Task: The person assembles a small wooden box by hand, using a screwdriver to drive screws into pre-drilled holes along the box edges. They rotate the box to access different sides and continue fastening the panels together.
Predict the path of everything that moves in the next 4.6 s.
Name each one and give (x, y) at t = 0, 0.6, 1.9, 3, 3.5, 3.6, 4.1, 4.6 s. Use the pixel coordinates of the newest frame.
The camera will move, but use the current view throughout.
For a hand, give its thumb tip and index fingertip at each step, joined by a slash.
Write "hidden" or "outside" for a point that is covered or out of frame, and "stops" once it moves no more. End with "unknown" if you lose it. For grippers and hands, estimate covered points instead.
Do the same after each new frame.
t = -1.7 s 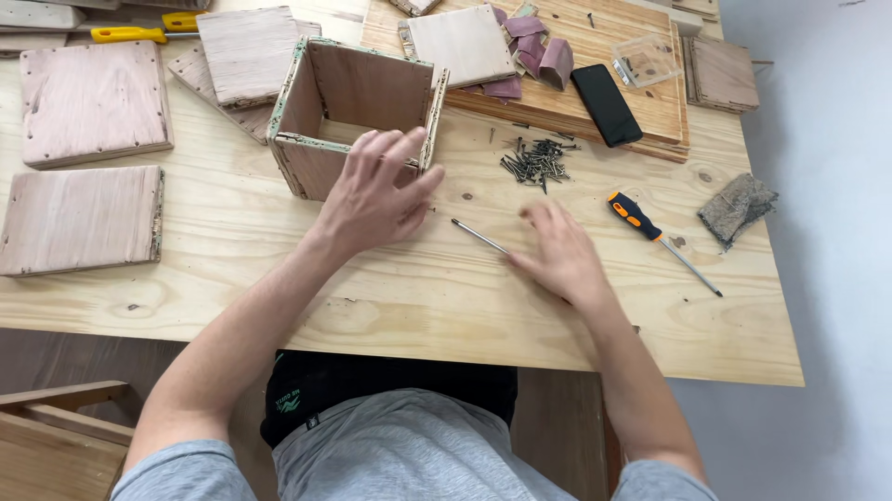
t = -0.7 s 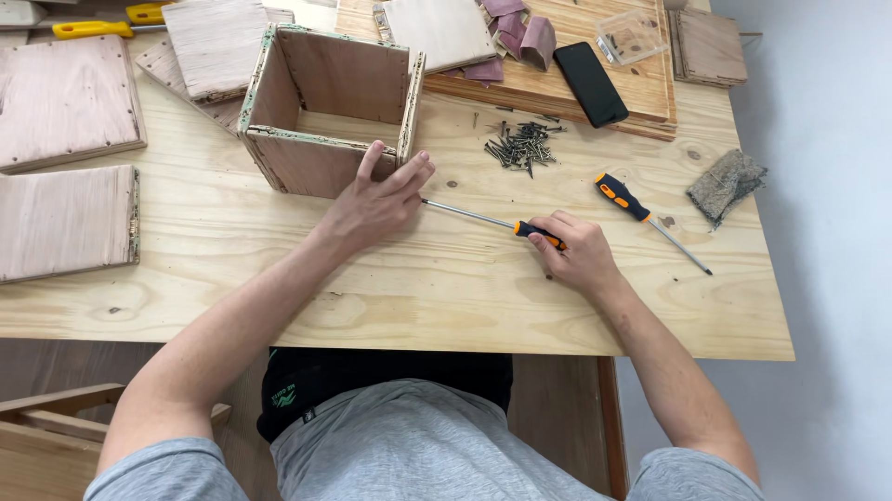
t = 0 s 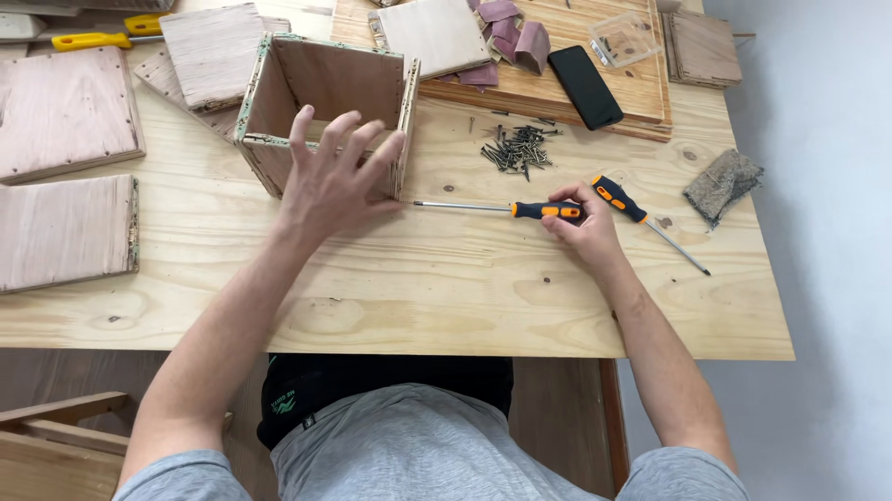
left hand: (405, 197)/(409, 136) (397, 197)/(380, 149) stops
right hand: (540, 226)/(549, 200) (556, 213)/(554, 192) (556, 214)/(560, 196) (554, 212)/(551, 210) (550, 215)/(553, 201) (552, 214)/(555, 198) (559, 210)/(546, 211) (546, 220)/(545, 201)

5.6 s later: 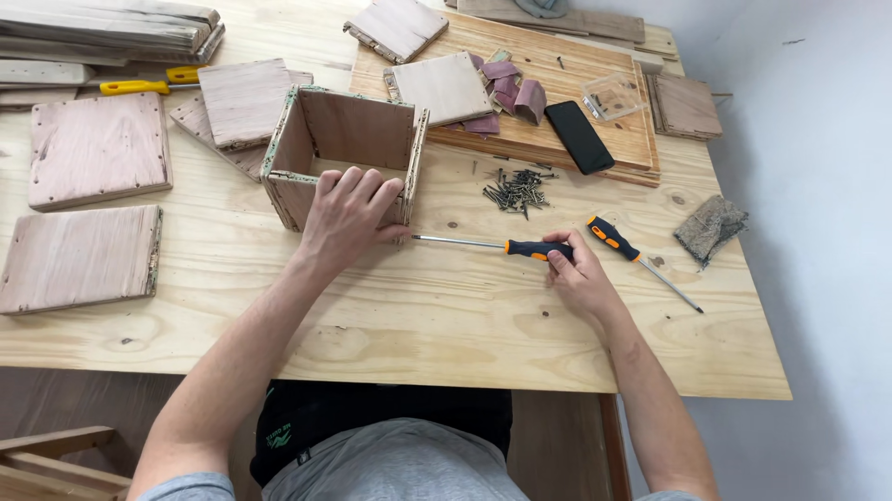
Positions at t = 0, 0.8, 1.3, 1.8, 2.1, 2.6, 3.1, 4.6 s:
right hand: (553, 253)/(546, 239) (557, 244)/(548, 239) (552, 245)/(544, 262) (546, 249)/(549, 231) (546, 247)/(538, 246) (544, 251)/(549, 235) (543, 250)/(543, 245) (550, 241)/(544, 233)

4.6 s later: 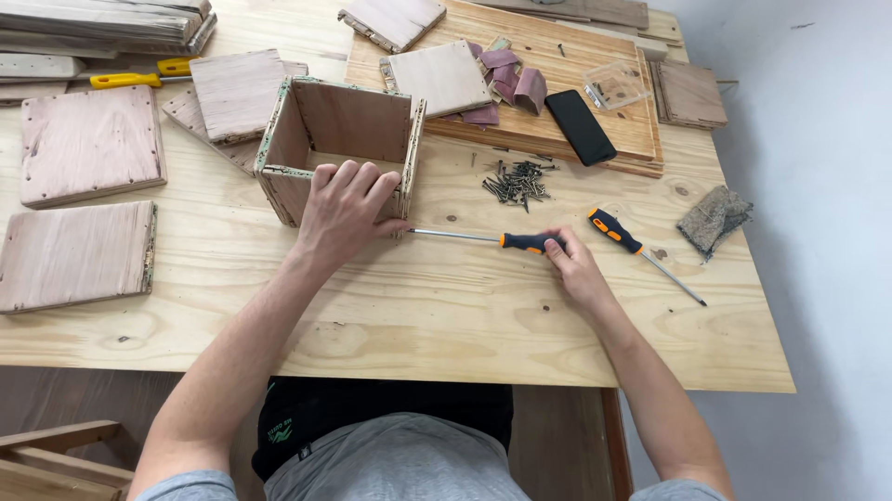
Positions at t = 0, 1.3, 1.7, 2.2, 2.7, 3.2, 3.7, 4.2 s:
black and orange screwdriver: (495, 239) (492, 238) (493, 240) (495, 242) (488, 246) (486, 246) (519, 248) (511, 265)
right hand: (552, 234)/(545, 225) (540, 244)/(540, 239) (539, 244)/(536, 237) (545, 246)/(547, 233) (545, 241)/(535, 244) (541, 242)/(534, 243) (575, 231)/(571, 231) (539, 270)/(548, 253)

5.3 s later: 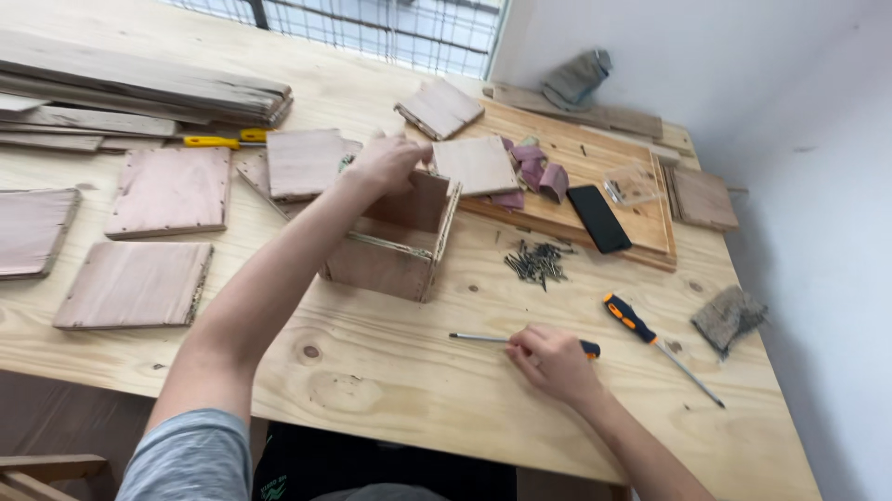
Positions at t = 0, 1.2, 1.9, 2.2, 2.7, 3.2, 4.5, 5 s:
open plywood box: (392, 227) (398, 242) (409, 231) (406, 233) (401, 232) (400, 229) (424, 239) (422, 239)
left hand: (410, 188)/(424, 156) (439, 166)/(421, 182) (419, 238)/(413, 205) (414, 269)/(388, 243) (432, 288)/(409, 258) (442, 293)/(416, 258) (409, 291)/(398, 268) (398, 281)/(384, 274)
right hand: (509, 344)/(513, 346) (441, 302)/(473, 244) (442, 299)/(493, 229) (444, 287)/(457, 241) (441, 293)/(446, 245) (436, 293)/(444, 247) (465, 292)/(432, 250) (407, 304)/(410, 268)

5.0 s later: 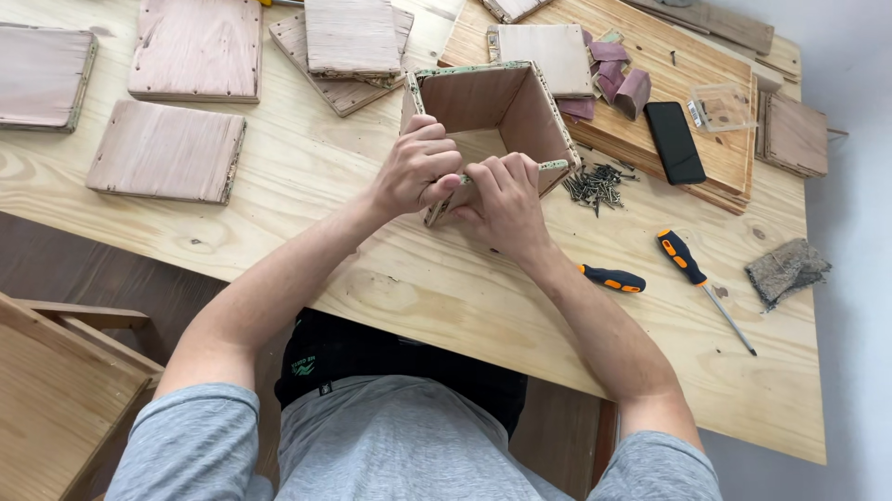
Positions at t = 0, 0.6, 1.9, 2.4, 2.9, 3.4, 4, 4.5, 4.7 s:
open plywood box: (488, 139) (487, 141) (474, 163) (481, 127) (477, 123) (472, 118) (474, 118) (467, 110) (468, 108)
left hand: (460, 185)/(440, 176) (468, 187)/(441, 174) (428, 233)/(413, 228) (451, 150)/(433, 131) (537, 193)/(516, 162) (523, 198)/(507, 160) (509, 199)/(496, 160) (500, 193)/(477, 149) (500, 189)/(481, 146)
right hand: (456, 212)/(467, 172) (463, 211)/(468, 164) (449, 229)/(447, 223) (566, 154)/(564, 120) (542, 175)/(543, 134) (529, 180)/(529, 143) (593, 154)/(604, 111) (625, 197)/(621, 194) (615, 201)/(611, 195)

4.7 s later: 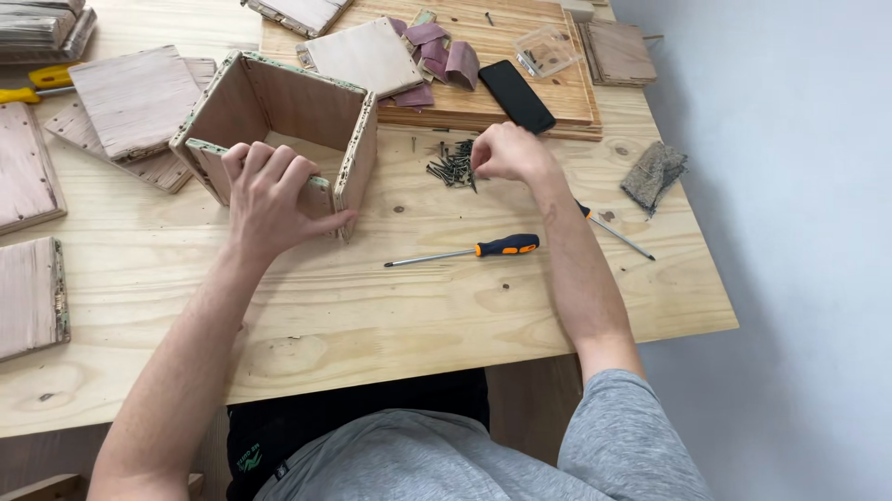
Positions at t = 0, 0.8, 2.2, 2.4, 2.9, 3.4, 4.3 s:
left hand: (352, 207)/(310, 174) (334, 207)/(321, 166) (351, 207)/(327, 173) (348, 207)/(327, 170) (362, 199)/(335, 171) (356, 201)/(329, 175) (336, 215)/(332, 174)
right hand: (479, 170)/(473, 166) (390, 203)/(390, 204) (360, 209)/(365, 208) (363, 208)/(365, 207) (367, 209)/(371, 207) (374, 228)/(376, 225) (381, 221)/(381, 217)

